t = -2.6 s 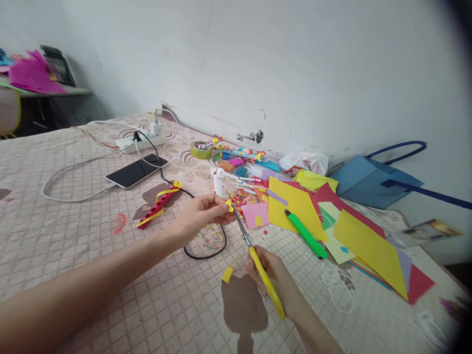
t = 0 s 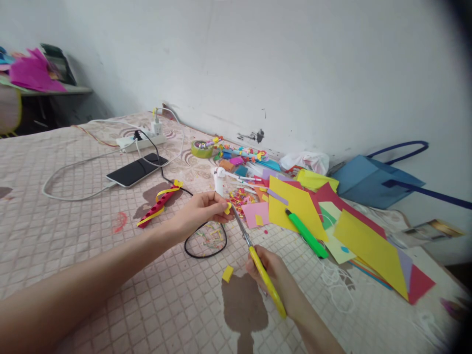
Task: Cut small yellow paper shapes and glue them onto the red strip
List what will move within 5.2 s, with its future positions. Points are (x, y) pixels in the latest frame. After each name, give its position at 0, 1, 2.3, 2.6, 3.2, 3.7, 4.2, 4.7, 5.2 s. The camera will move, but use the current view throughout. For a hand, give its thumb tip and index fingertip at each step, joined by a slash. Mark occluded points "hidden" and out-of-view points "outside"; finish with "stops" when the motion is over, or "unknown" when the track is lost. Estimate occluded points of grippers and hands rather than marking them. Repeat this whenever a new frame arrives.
yellow-handled scissors: hidden hidden (256, 257) (256, 258) (255, 256) (267, 243) (270, 243) (271, 244) (273, 241)
small yellow paper cutout: (228, 208) (228, 204) (226, 209) (226, 210) (225, 210) (238, 230) (243, 245) stops
left hand: (231, 205)/(226, 208) (230, 204)/(225, 207) (228, 208)/(224, 210) (227, 208)/(222, 210) (228, 209)/(222, 211) (243, 230)/(236, 231) (248, 243)/(242, 245) stops

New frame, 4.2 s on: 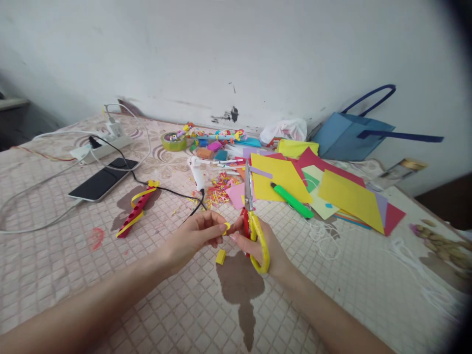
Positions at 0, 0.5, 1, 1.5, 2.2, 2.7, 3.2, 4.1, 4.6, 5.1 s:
yellow-handled scissors: (252, 220) (253, 220) (255, 217) (256, 215) (240, 235) (237, 240) (236, 241) (238, 237) stops
small yellow paper cutout: (226, 228) (228, 228) (227, 226) (229, 231) (209, 200) (204, 198) stops
left hand: (229, 226)/(225, 229) (231, 229)/(226, 231) (229, 227)/(225, 231) (235, 236)/(229, 239) (208, 201)/(206, 208) (203, 198)/(203, 206) stops
right hand: (232, 237)/(235, 233) (231, 237)/(237, 231) (233, 234)/(239, 230) (236, 231)/(241, 228) (228, 237)/(236, 248) (222, 245)/(234, 252) (222, 246)/(233, 252) (224, 242)/(233, 251) (227, 244)/(237, 250) (226, 242)/(238, 250)

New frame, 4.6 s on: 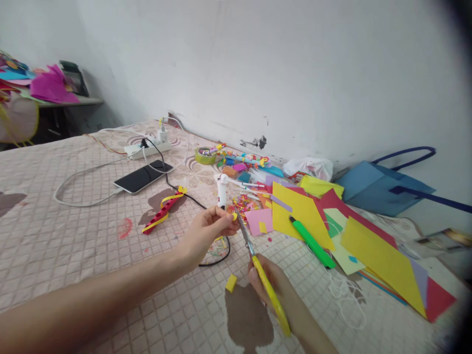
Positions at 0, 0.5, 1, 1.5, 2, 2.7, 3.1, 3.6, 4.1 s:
small yellow paper cutout: (235, 216) (235, 216) (235, 215) (234, 216) (234, 216) (234, 216) (223, 218) (212, 219) (203, 220)
left hand: (234, 216)/(230, 222) (235, 216)/(230, 221) (235, 216)/(230, 220) (234, 216)/(230, 222) (233, 216)/(231, 222) (234, 217)/(231, 223) (212, 214)/(209, 218) (213, 213)/(216, 216) (229, 282)/(236, 283)
right hand: (244, 270)/(252, 280) (245, 268)/(254, 280) (245, 267)/(253, 279) (243, 269)/(249, 279) (241, 269)/(250, 280) (240, 268)/(250, 280) (247, 261)/(257, 274) stops

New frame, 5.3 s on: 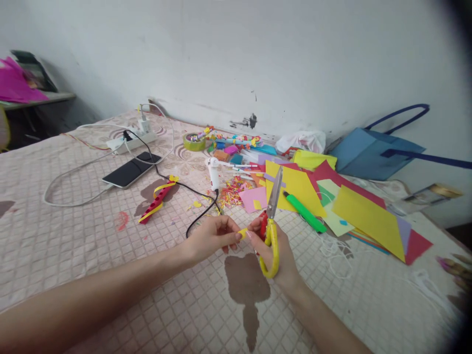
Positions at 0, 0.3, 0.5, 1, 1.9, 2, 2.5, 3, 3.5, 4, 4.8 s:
yellow-handled scissors: (270, 222) (266, 224) (266, 224) (259, 233) (248, 243) stops
small folded yellow paper rectangle: (243, 234) (241, 239) (241, 238) (230, 209) (222, 197) stops
left hand: (247, 238)/(239, 241) (247, 238)/(238, 242) (247, 237)/(238, 242) (233, 207)/(226, 212) (221, 196)/(220, 202) (221, 196)/(220, 202) (221, 196)/(220, 203) (221, 197)/(220, 204) (221, 197)/(219, 203) (220, 195)/(219, 201) (218, 192)/(217, 198)
right hand: (249, 230)/(252, 230) (245, 233)/(250, 230) (244, 233)/(250, 229) (246, 235)/(247, 238) (234, 247)/(240, 251) (234, 247)/(239, 251) (235, 247)/(240, 252) stops

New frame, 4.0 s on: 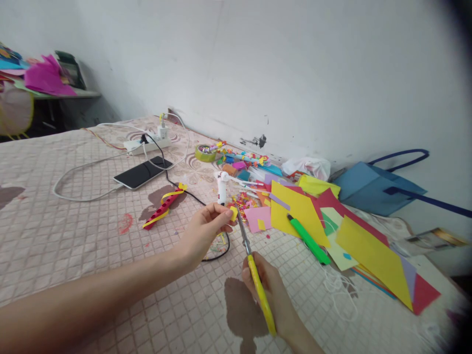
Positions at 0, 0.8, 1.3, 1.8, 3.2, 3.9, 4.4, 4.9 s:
yellow-handled scissors: (253, 265) (252, 266) (256, 263) (256, 263) (257, 262) (279, 246) (276, 245) (265, 258)
small folded yellow paper rectangle: (234, 213) (232, 211) (233, 214) (232, 212) (232, 212) (249, 253) (251, 264) (243, 231)
left hand: (233, 212)/(231, 218) (232, 209)/(230, 214) (233, 211)/(231, 216) (232, 208)/(229, 214) (233, 208)/(228, 213) (253, 250)/(246, 255) (258, 267)/(247, 267) (246, 233)/(238, 234)
right hand: (241, 266)/(247, 277) (239, 266)/(247, 277) (243, 264)/(248, 275) (244, 264)/(251, 277) (242, 265)/(252, 277) (256, 255)/(259, 258) (255, 256)/(258, 257) (252, 257)/(252, 266)

